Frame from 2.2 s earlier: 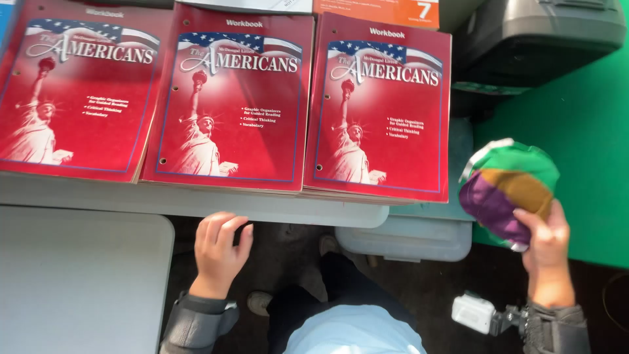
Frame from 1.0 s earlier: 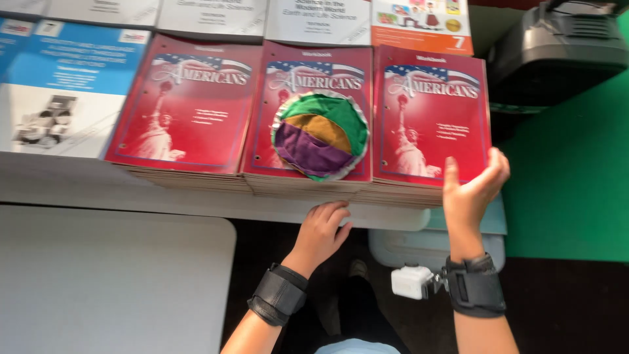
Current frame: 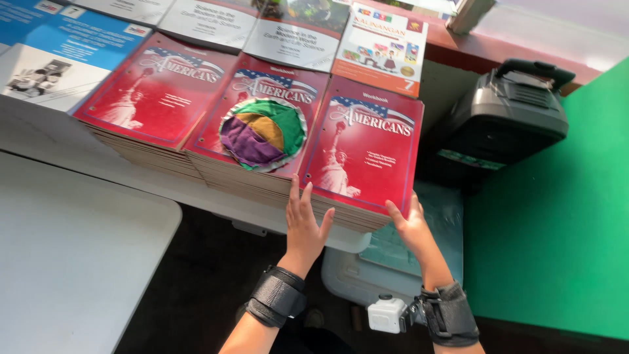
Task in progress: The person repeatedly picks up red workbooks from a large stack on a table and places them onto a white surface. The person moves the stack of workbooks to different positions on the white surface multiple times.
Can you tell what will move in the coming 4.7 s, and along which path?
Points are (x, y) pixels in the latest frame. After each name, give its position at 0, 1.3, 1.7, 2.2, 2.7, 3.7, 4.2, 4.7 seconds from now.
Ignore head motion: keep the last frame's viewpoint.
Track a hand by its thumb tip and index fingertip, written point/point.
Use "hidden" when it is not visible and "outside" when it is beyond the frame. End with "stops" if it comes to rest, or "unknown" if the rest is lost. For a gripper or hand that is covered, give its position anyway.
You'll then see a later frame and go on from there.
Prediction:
red Americans workbooks: (362, 148) (331, 186) (331, 186) (331, 186) (331, 186) (366, 165) (366, 165) (371, 195)
right hand: (388, 203)/(402, 186) (448, 29)/(451, 30) (451, 27)/(453, 36) (465, 18)/(463, 24) (458, 8)/(451, 19) (392, 194)/(403, 195) (381, 201)/(398, 196) (403, 226)/(405, 215)

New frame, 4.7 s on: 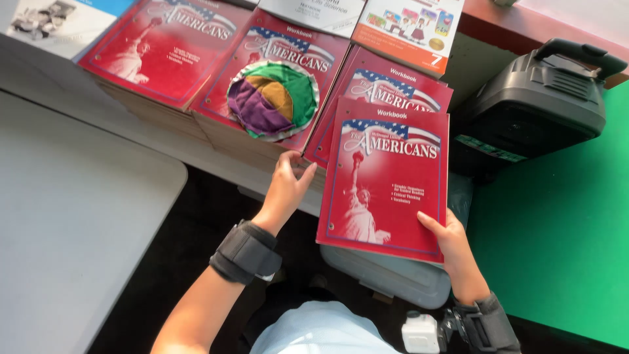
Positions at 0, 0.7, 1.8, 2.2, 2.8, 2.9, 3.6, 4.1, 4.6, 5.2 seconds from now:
red Americans workbooks: (385, 179) (402, 208) (147, 204) (111, 181) (85, 200) (85, 200) (85, 200) (85, 200) (85, 200) hidden
red Americans workbooks: hidden (397, 103) (397, 103) (397, 103) (397, 103) (397, 103) (387, 138) (372, 195) (177, 193) (98, 199)
left hand: (315, 166)/(300, 154) (345, 223)/(327, 191) (63, 247)/(57, 232) (53, 222)/(50, 207) (138, 183)/(133, 166) (175, 172)/(174, 159) (311, 164)/(312, 164) (294, 224)/(296, 204) (111, 256)/(109, 239) (159, 224)/(146, 193)
right hand: (420, 213)/(423, 202) (434, 236)/(426, 222) (160, 215)/(159, 203) (144, 202)/(146, 185) (273, 215)/(273, 214) (332, 215)/(331, 216) (411, 201)/(410, 203) (376, 255)/(376, 240) (209, 240)/(210, 231) (263, 222)/(272, 226)

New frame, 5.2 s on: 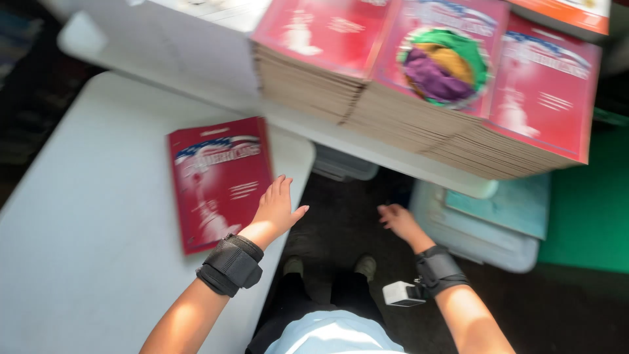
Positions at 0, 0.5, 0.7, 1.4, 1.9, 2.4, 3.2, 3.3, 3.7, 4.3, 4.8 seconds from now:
red Americans workbooks: (544, 88) (539, 90) (556, 100) (459, 186) (262, 181) (249, 182) (249, 182) (249, 182) (249, 182) hidden hidden
red Americans workbooks: hidden hidden hidden (544, 88) (544, 88) (544, 88) (555, 129) (543, 161) (470, 209) (274, 188) (272, 188)
left hand: (305, 208)/(287, 178) (472, 175)/(460, 153) (492, 158)/(475, 144) (399, 238)/(402, 217) (237, 232)/(224, 224) (312, 198)/(299, 177) (502, 153)/(474, 148) (503, 167)/(484, 153) (434, 221)/(427, 202) (249, 216)/(230, 188) (366, 179)/(360, 156)
right hand: (382, 206)/(384, 210) (568, 147)/(561, 154) (576, 160)/(568, 155) (455, 258)/(451, 247) (309, 225)/(318, 218) (474, 194)/(469, 198) (575, 186)/(577, 180) (578, 217)/(566, 206) (481, 269)/(469, 261) (319, 228)/(329, 225) (503, 194)/(497, 201)

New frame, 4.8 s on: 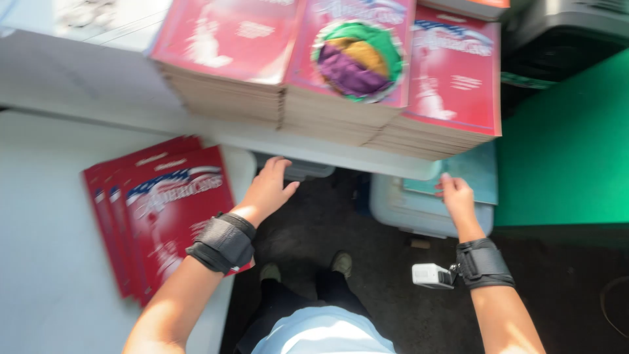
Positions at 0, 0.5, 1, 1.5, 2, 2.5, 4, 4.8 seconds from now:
red Americans workbooks: (454, 74) (459, 67) (475, 152) (342, 170) (205, 207) (189, 225) hidden hidden
red Americans workbooks: hidden hidden (458, 67) (458, 67) (458, 67) (458, 67) (221, 191) (139, 245)
left hand: (297, 185)/(288, 162) (424, 149)/(412, 132) (428, 170)/(414, 155) (298, 226)/(291, 205) (205, 223)/(179, 198) (366, 184)/(356, 161) (189, 223)/(169, 207) (101, 273)/(81, 260)
right hand: (438, 175)/(436, 182) (491, 113)/(490, 118) (481, 215)/(466, 214) (361, 239)/(361, 231) (277, 233)/(290, 229) (503, 153)/(494, 159) (268, 212)/(273, 196) (178, 260)/(189, 230)

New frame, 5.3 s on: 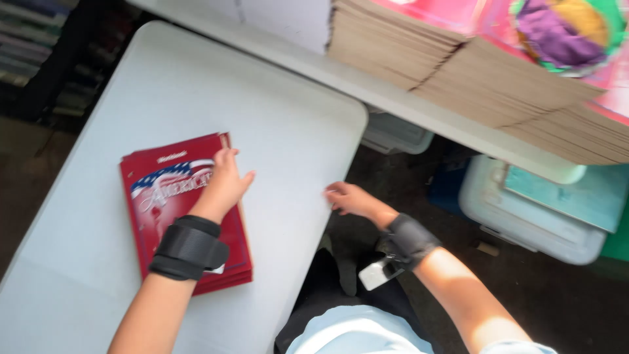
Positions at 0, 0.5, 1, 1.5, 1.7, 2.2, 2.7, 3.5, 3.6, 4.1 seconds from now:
red Americans workbooks: hidden (606, 64) (614, 46) (624, 88) (609, 112) (550, 190) (335, 174) (211, 188) (213, 189) (243, 166)
left hand: (252, 172)/(232, 148) (468, 150)/(460, 127) (510, 148)/(499, 132) (539, 133)/(515, 129) (546, 123)/(519, 123) (483, 199)/(465, 191) (278, 232)/(269, 222) (170, 203)/(143, 216) (176, 205)/(149, 213) (211, 190)/(187, 190)
right hand: (326, 194)/(326, 191) (623, 148)/outside outside outside outside (567, 245)/(550, 228) (370, 232)/(363, 220) (245, 225)/(244, 206) (247, 226)/(245, 196) (284, 187)/(289, 171)

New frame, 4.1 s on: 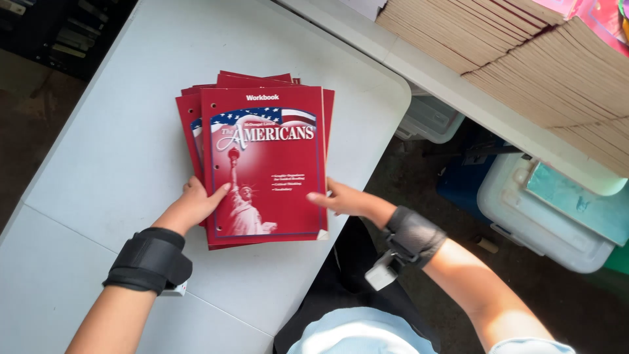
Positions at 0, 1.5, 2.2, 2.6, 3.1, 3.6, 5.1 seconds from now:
red Americans workbooks: (263, 163) outside outside outside outside outside outside
white folding table: (187, 187) (187, 187) (187, 187) (187, 187) outside outside outside
left hand: (225, 185)/(198, 180) (339, 160)/(329, 143) (514, 305)/(512, 292) (457, 333)/(458, 323) outside/(375, 342) outside/(389, 338) (292, 312)/(310, 287)
right hand: (310, 197)/(315, 177) (371, 238)/(368, 213) (464, 331)/(470, 326) outside outside outside outside

